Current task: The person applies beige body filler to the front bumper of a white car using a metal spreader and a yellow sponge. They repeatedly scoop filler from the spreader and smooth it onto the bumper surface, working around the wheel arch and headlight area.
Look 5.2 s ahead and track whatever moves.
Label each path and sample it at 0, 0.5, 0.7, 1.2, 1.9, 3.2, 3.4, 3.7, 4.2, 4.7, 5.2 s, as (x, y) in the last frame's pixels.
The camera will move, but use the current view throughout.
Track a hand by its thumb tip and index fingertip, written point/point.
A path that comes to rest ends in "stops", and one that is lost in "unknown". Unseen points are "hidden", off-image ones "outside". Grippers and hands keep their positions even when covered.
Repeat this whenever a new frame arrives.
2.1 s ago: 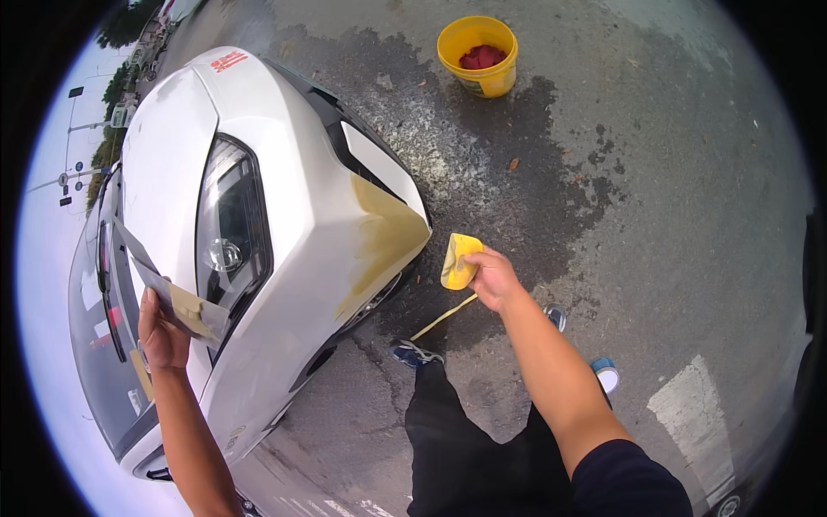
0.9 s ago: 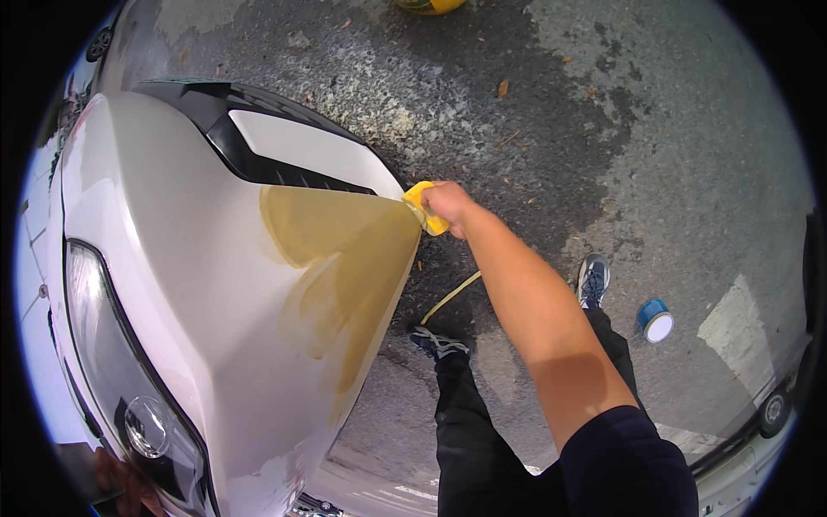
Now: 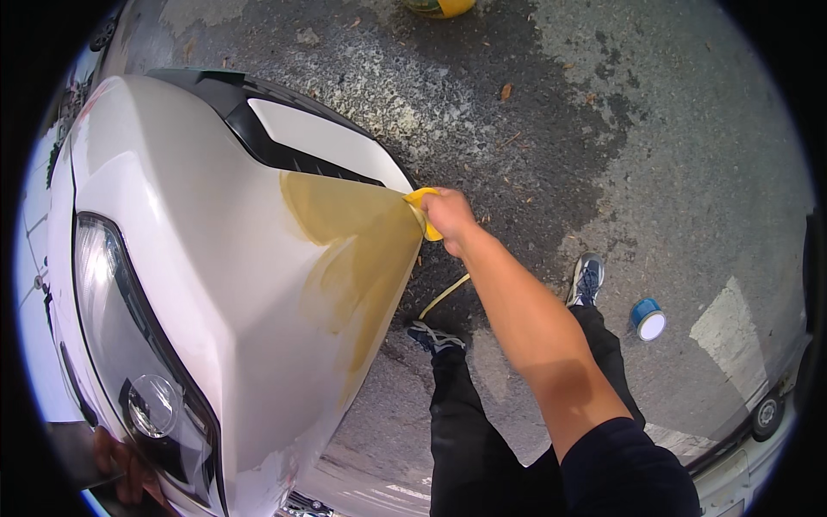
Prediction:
yellow plastic spreader: (423, 212) (412, 229) (408, 243) (386, 306) (350, 405) (434, 204) (431, 202) (428, 201) (421, 203) (411, 214) (390, 219)
right hand: (422, 203)/(416, 197) (416, 225)/(404, 217) (412, 246)/(404, 232) (391, 311)/(376, 297) (356, 405)/(343, 396) (435, 193)/(430, 192) (432, 191)/(429, 192) (425, 191)/(422, 193) (419, 193)/(415, 195) (412, 202)/(403, 204) (393, 221)/(386, 219)

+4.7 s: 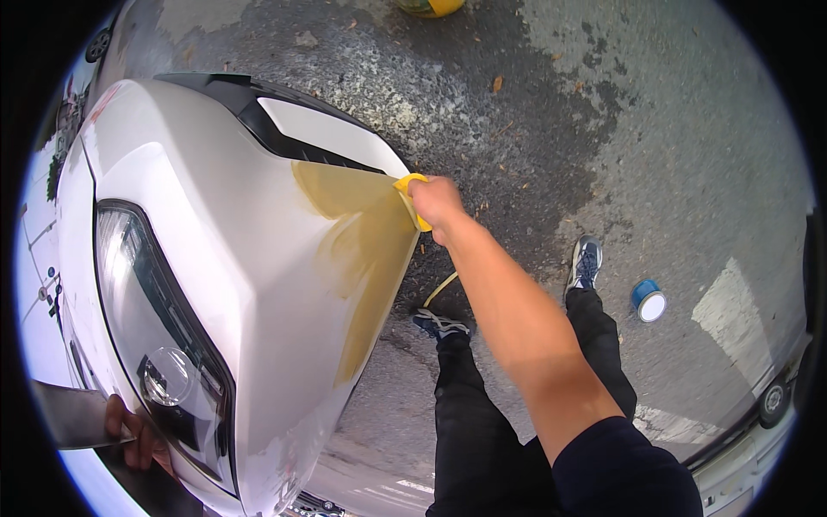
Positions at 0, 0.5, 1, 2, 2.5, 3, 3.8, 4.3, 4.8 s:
yellow plastic spreader: (411, 199) (392, 201) (356, 226) (452, 210) (431, 190) (422, 190) (402, 219) (366, 306) (343, 392)
right hand: (411, 188)/(404, 190) (394, 202)/(388, 202) (361, 232)/(356, 221) (449, 204)/(441, 194) (428, 183)/(423, 179) (421, 181)/(416, 184) (406, 221)/(394, 214) (373, 313)/(359, 296) (348, 396)/(336, 387)

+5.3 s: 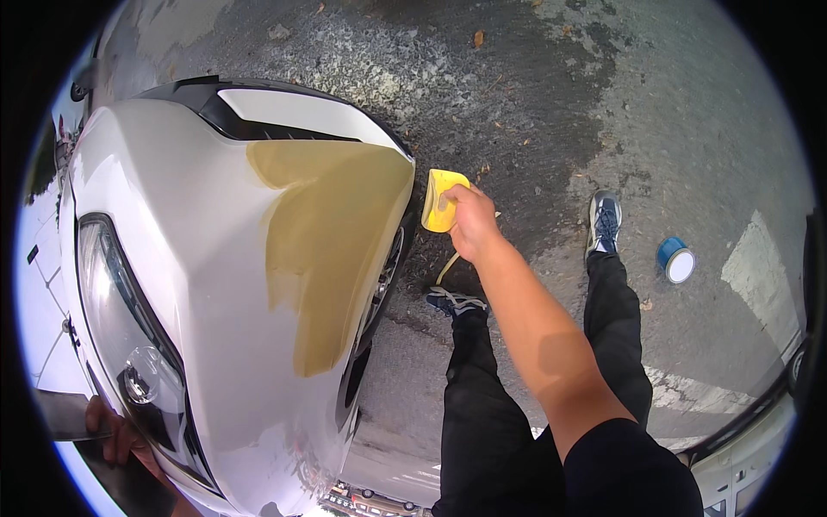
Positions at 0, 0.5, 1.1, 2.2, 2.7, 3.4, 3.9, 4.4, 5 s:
yellow plastic spreader: (443, 200) (429, 163) (418, 170) (395, 178) (376, 231) (344, 340) (335, 384) (464, 319) hidden
pair of metal putty spreaders: (80, 432) (80, 440) (78, 439) (78, 438) (77, 434) (82, 440) (84, 441) (123, 409) outside
left hand: (84, 418)/(90, 430) (84, 425)/(91, 437) (84, 423)/(90, 435) (85, 423)/(92, 435) (86, 420)/(94, 430) (83, 421)/(90, 429) (80, 422)/(88, 428) (95, 410)/(93, 383) outside
right hand: (445, 193)/(438, 183) (428, 159)/(420, 146) (417, 161)/(408, 153) (401, 182)/(387, 177) (383, 236)/(368, 226) (353, 346)/(335, 333) (344, 386)/(328, 378) (491, 306)/(466, 284) unknown

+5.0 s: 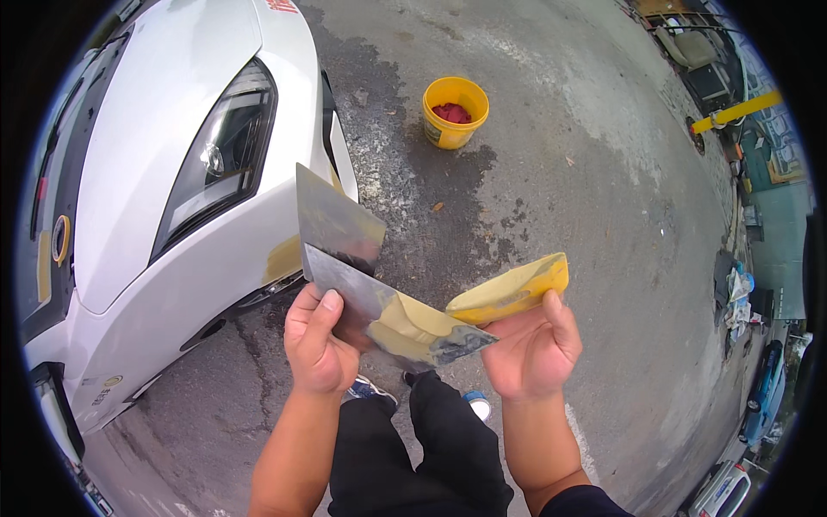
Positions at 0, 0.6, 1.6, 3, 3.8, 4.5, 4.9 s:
yellow plastic spreader: (510, 291) (396, 417) (297, 389) (341, 318) (340, 326) (343, 330) (274, 277)
pair of metal putty spreaders: (368, 295) (275, 372) (236, 387) (295, 342) (298, 348) (300, 348) (300, 337)
left hand: (329, 297)/(340, 269) (247, 375)/(250, 355) (217, 393)/(215, 376) (284, 357)/(280, 347) (287, 360)/(282, 351) (287, 359)/(286, 348) (285, 349)/(285, 336)
right hand: (552, 304)/(537, 258) (409, 422)/(390, 398) (320, 398)/(291, 355) (348, 309)/(333, 305) (357, 323)/(338, 318) (330, 326)/(321, 317) (287, 271)/(270, 280)

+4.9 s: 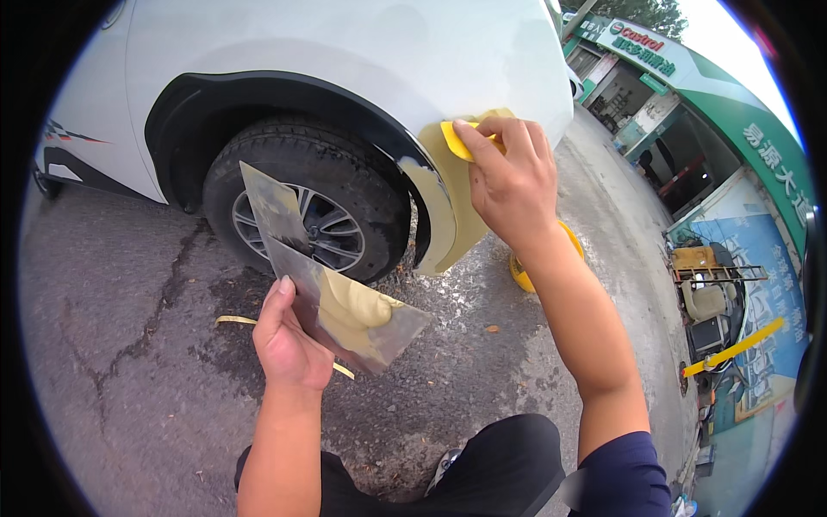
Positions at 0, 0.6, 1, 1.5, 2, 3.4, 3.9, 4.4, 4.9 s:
yellow plastic spreader: (465, 140) (455, 141) (430, 310) (455, 303) (466, 163) (446, 251) (496, 290) (482, 300) (475, 275)
pair of metal putty spreaders: (326, 290) (317, 280) (348, 287) (335, 288) (325, 272) (358, 269) (358, 274) (341, 256) (357, 260)
left hand: (279, 282)/(301, 264) (273, 276)/(295, 255) (305, 278)/(326, 261) (291, 277)/(310, 260) (282, 273)/(300, 250) (322, 290)/(322, 275) (313, 276)/(325, 256) (306, 278)/(312, 265) (315, 287)/(319, 276)
right hand: (483, 156)/(466, 130) (473, 153)/(454, 129) (436, 282)/(399, 260) (455, 290)/(450, 272) (482, 178)/(464, 155) (461, 231)/(446, 219) (522, 295)/(512, 260) (484, 294)/(481, 275) (490, 258)/(478, 241)

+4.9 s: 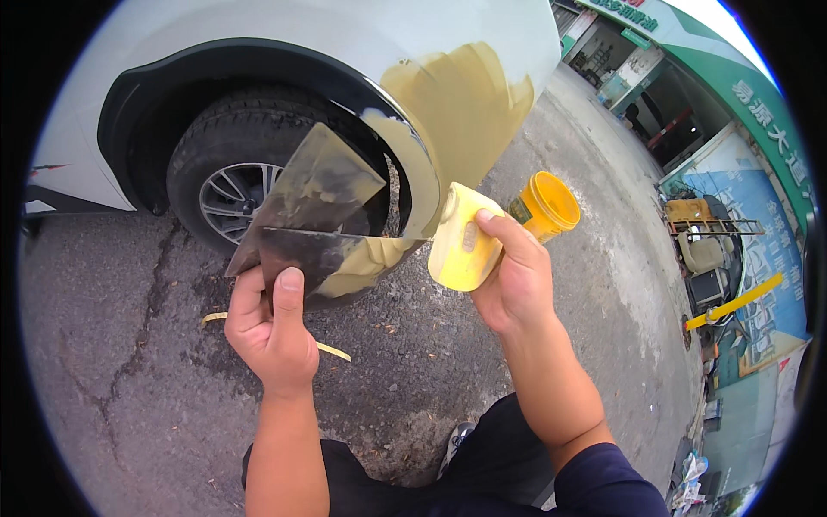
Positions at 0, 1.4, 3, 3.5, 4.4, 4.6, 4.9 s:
yellow plastic spreader: (465, 238) (406, 84) (451, 156) (458, 178) (452, 214) (447, 223) (440, 235)
pair of metal putty spreaders: (323, 235) (225, 226) (238, 233) (242, 247) (239, 265) (244, 267) (241, 274)
left hand: (278, 274)/(282, 261) (181, 251)/(190, 239) (185, 256)/(194, 243) (191, 264)/(200, 252) (190, 277)/(206, 257) (193, 280)/(214, 255) (192, 284)/(211, 260)
right hand: (481, 216)/(465, 198) (423, 102)/(389, 85) (453, 172)/(434, 149) (454, 193)/(439, 170) (448, 230)/(435, 207) (443, 238)/(430, 215) (435, 249)/(424, 227)

